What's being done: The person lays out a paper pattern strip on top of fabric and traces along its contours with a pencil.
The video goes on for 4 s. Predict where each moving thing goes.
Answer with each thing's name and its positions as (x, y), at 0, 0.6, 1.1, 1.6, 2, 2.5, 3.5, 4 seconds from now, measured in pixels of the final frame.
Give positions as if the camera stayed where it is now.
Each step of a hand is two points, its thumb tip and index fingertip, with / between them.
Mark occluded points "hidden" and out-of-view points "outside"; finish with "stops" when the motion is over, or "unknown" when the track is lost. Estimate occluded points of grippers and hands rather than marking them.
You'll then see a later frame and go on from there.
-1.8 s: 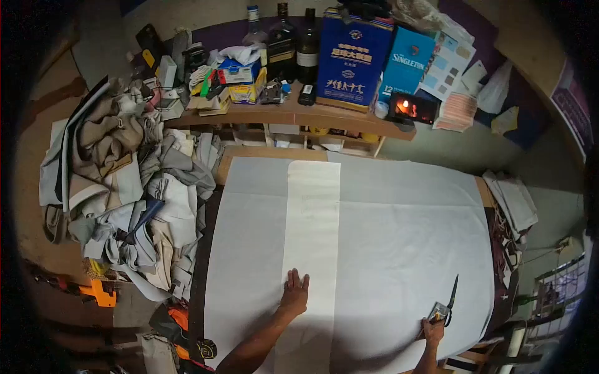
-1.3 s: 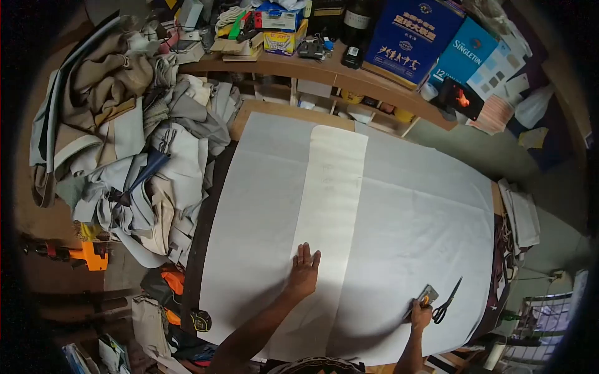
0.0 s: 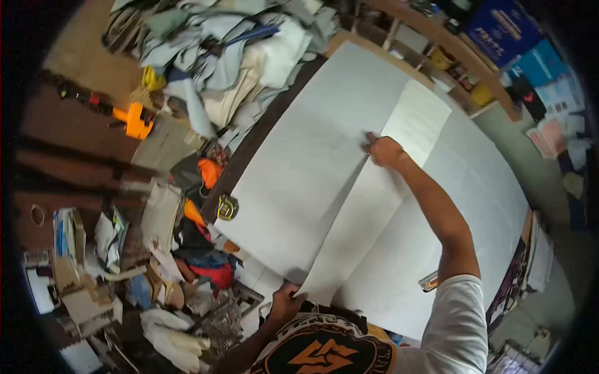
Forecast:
white paper pattern strip: (374, 192) (383, 167) (429, 153) (405, 164) (406, 164) (390, 164) (361, 188) (359, 193)
orange pencil: hidden (454, 207) (461, 189) (435, 183) (419, 179) (410, 173) (405, 166) (401, 167)
left hand: (306, 294)/(303, 292) (230, 108)/(219, 117) (433, 94)/(427, 66) (368, 206)/(371, 199) (332, 262)/(323, 237) (291, 257)/(285, 247) (278, 263)/(269, 256) (277, 264)/(266, 259)
right hand: (375, 156)/(367, 149) (458, 210)/(459, 206) (452, 181)/(445, 187) (433, 151)/(425, 152) (413, 176)/(412, 186) (406, 174)/(415, 173) (396, 167)/(407, 157) (392, 169)/(402, 159)

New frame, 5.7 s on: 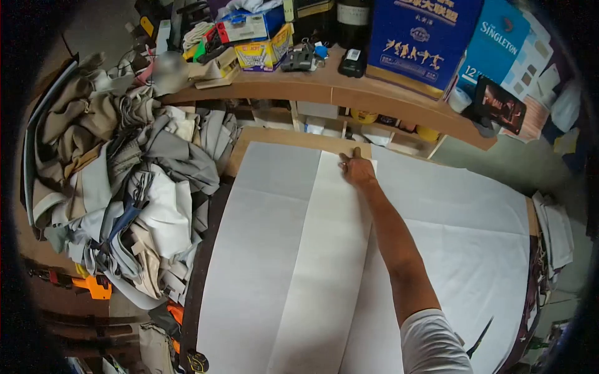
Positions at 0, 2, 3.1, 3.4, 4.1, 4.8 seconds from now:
white paper pattern strip: hidden (330, 262) (324, 301) (326, 303) (327, 295) (319, 272)

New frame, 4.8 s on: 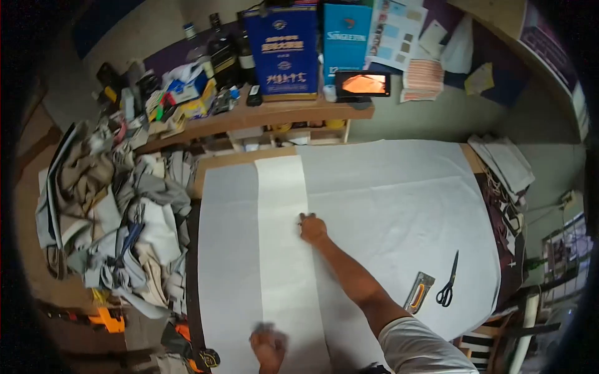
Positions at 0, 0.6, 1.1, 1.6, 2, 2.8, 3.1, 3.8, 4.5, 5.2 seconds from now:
silver and orange staple gun: (419, 293) (419, 293) (418, 289) (363, 263) (283, 193) (279, 171) (281, 176) stops
orange pencil: hidden hidden (405, 307) hidden hidden hidden hidden hidden outside outside
left hand: (279, 335)/(270, 327) (303, 293)/(288, 266) (302, 294)/(287, 266) (302, 293)/(287, 267) (303, 292)/(287, 265) (301, 290)/(287, 265) (304, 292)/(287, 266) (308, 349)/(296, 331) outside outside
right hand: (303, 228)/(302, 214) (307, 231)/(308, 217) (414, 293)/(432, 294) (355, 274)/(373, 266) (274, 202)/(292, 188) (269, 178)/(287, 169) (282, 207)/(297, 194) (336, 361)/(340, 356) outside outside

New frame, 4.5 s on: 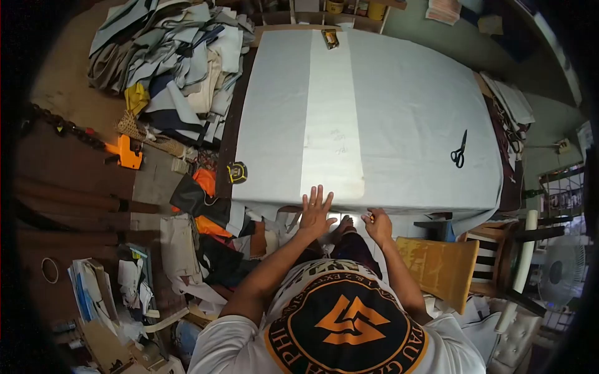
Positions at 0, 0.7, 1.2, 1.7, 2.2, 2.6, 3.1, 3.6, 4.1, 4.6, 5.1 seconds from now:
orange pencil: (370, 215) (361, 212) (358, 211) (352, 200) (356, 190) (328, 196) (324, 201) (326, 203) (367, 189) stops
left hand: (335, 219)/(331, 193) (333, 224)/(331, 195) (333, 221)/(331, 197) (331, 212)/(331, 195) (328, 212)/(329, 195) (308, 195)/(315, 189) (307, 193)/(318, 185) (306, 194)/(322, 183) (307, 191)/(310, 169) unknown
right hand: (364, 217)/(369, 210) (357, 211)/(359, 212) (355, 207)/(355, 211) (353, 193)/(351, 196) (361, 184)/(357, 186) (332, 191)/(330, 192) (330, 200)/(328, 200) (328, 199)/(326, 202) (360, 187)/(368, 188) stops

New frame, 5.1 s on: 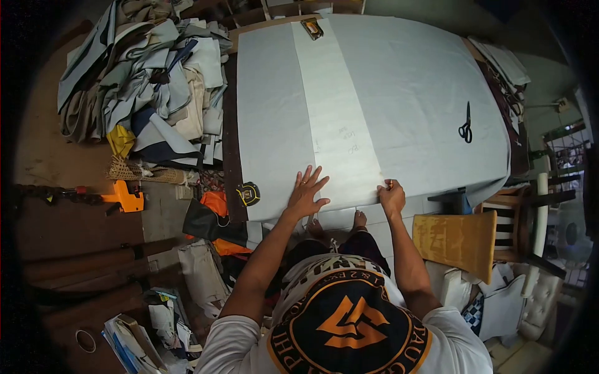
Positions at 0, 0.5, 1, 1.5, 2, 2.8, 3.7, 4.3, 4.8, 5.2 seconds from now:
black and yellow tape measure: (248, 194) (248, 194) (248, 194) (248, 194) (248, 194) (248, 194) (248, 194) (247, 182) (344, 160) (347, 162)
orange pencil: (389, 185) (388, 185) (388, 187) (331, 206) (329, 205) (330, 204) (357, 190) (367, 191) (375, 192) (381, 193)
left hand: (328, 202)/(329, 178) (323, 194)/(328, 177) (326, 198)/(334, 181) (326, 199)/(340, 188) (323, 199)/(339, 189) (323, 199)/(340, 189) (335, 198)/(347, 187) (343, 211)/(350, 193) (329, 203)/(352, 195) (328, 199)/(352, 195)
right hand: (381, 186)/(388, 182) (379, 188)/(387, 182) (381, 188)/(388, 183) (337, 205)/(334, 205) (330, 205)/(329, 203) (332, 204)/(332, 204) (353, 184)/(353, 185) (257, 197)/(243, 181) (340, 172)/(351, 157) (380, 188)/(375, 193)

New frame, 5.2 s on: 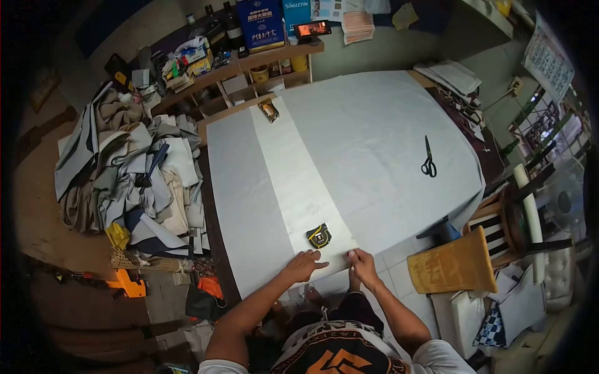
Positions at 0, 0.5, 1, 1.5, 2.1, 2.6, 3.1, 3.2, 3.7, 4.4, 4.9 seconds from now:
orange pencil: (352, 257) (327, 278) (325, 276) (322, 278) (321, 276) (311, 277) (310, 278) (312, 277) (332, 268) (344, 264) (349, 261)
right hand: (349, 254)/(347, 258) (330, 275)/(328, 276) (329, 274)/(327, 276) (326, 275)/(324, 277) (328, 273)/(326, 278) (315, 275)/(314, 277) (314, 276)/(312, 276) (317, 277)/(317, 276) (334, 268)/(333, 268) (345, 263)/(344, 264) (350, 260)/(351, 260)

